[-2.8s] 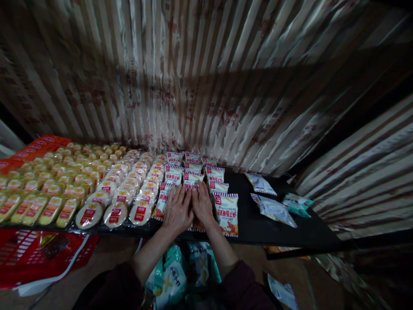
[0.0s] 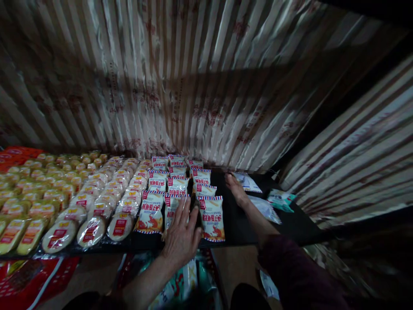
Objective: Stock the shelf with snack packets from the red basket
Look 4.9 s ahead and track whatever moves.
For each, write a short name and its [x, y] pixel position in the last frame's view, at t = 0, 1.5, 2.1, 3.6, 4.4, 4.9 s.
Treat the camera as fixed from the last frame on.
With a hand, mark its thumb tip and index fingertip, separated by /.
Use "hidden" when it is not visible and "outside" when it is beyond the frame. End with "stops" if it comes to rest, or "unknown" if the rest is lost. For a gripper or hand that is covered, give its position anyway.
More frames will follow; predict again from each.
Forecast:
white and orange snack packet with red lettering: [212, 218] [213, 218] [211, 222] [205, 221] [204, 215] [202, 214]
left hand: [195, 227]/[198, 207] [212, 225]/[211, 204] [214, 238]/[215, 217] [210, 245]/[204, 221] [203, 237]/[208, 218] [202, 237]/[206, 218]

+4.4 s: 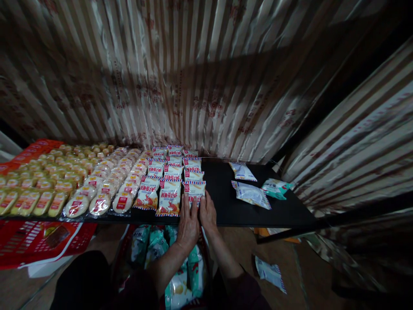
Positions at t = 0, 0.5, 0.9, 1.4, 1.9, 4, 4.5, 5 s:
red plastic shopping basket: [165, 263] [165, 263] [165, 263] [165, 263] [165, 263] [173, 288] [188, 288] [182, 290]
bunch of teal snack packets: [168, 260] [168, 260] [168, 260] [168, 260] [166, 259] [173, 285] [183, 282] [179, 284]
left hand: [192, 215]/[196, 198] [192, 216]/[195, 199] [194, 226]/[195, 208] [171, 257]/[178, 238] [137, 268]/[134, 250] [145, 259]/[157, 241] unknown
right hand: [204, 197]/[204, 189] [199, 200]/[207, 190] [200, 211]/[206, 198] [183, 244]/[178, 232] [187, 247]/[188, 233] [189, 290]/[199, 279] [203, 298]/[207, 289] [200, 294]/[208, 283]

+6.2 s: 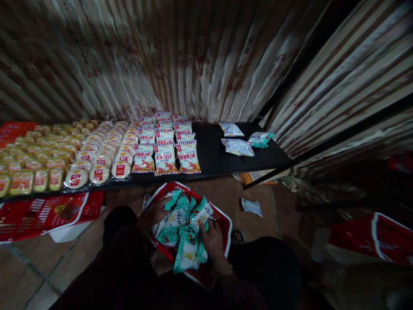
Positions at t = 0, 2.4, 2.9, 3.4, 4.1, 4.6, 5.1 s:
red plastic shopping basket: [187, 231] [182, 234] [182, 235] [179, 231] [177, 225] stops
bunch of teal snack packets: [184, 228] [182, 230] [181, 231] [179, 228] [176, 223] stops
left hand: [165, 211]/[170, 197] [168, 220]/[161, 207] [167, 220]/[160, 206] [165, 217]/[158, 204] [163, 212]/[156, 200] stops

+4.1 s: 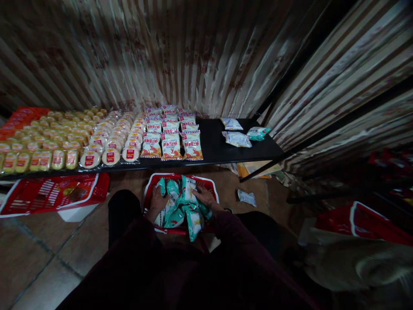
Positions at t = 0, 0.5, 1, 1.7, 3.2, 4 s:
red plastic shopping basket: [181, 207] [181, 206] [181, 204] [183, 201] [201, 200] [200, 201]
bunch of teal snack packets: [179, 205] [179, 204] [179, 203] [182, 200] [197, 198] [196, 199]
left hand: [168, 195]/[161, 185] [168, 195]/[161, 185] [167, 194]/[160, 185] [170, 192]/[164, 183] [182, 192]/[172, 184] [181, 192]/[173, 185]
right hand: [191, 191]/[192, 189] [191, 191]/[193, 189] [191, 190]/[192, 186] [194, 186]/[196, 186] [207, 184]/[206, 183] [208, 184]/[206, 183]

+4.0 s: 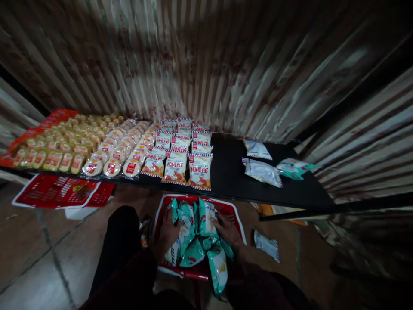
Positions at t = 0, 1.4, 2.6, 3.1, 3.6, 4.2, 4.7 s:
red plastic shopping basket: [199, 239] [200, 237] [199, 231] [197, 231] [203, 228] stops
white snack packet with striped ends: [263, 172] [263, 172] [263, 172] [263, 172] [263, 172] [263, 172] [240, 174]
bunch of teal snack packets: [196, 234] [194, 232] [197, 230] [195, 230] [192, 234] [210, 228] [210, 228]
right hand: [213, 219]/[212, 215] [209, 214]/[210, 210] [212, 215]/[213, 209] [212, 229]/[216, 218] [208, 225]/[214, 216] [266, 182]/[275, 170] [246, 181]/[249, 171]

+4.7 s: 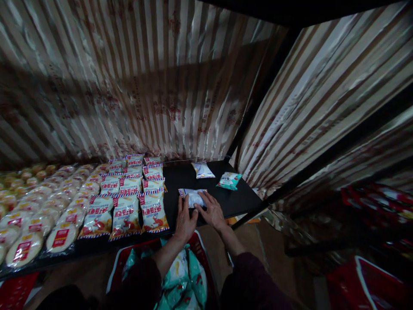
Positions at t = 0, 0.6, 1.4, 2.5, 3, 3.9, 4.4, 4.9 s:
white snack packet with striped ends: [193, 198] [189, 200] [188, 199] hidden [172, 177] [175, 196] [179, 203] [181, 207]
white snack packet with striped ends: [203, 171] [201, 169] [199, 171] [169, 156] [167, 164] [174, 179] [180, 184] [182, 188]
left hand: [194, 210]/[187, 195] [184, 216]/[180, 200] [181, 212]/[180, 195] unknown
right hand: [197, 204]/[199, 193] [201, 180]/[202, 170] [198, 181]/[200, 172] [173, 160]/[172, 158] [173, 166]/[168, 162] [178, 180]/[174, 173] [185, 189]/[181, 180] [185, 188]/[184, 184]

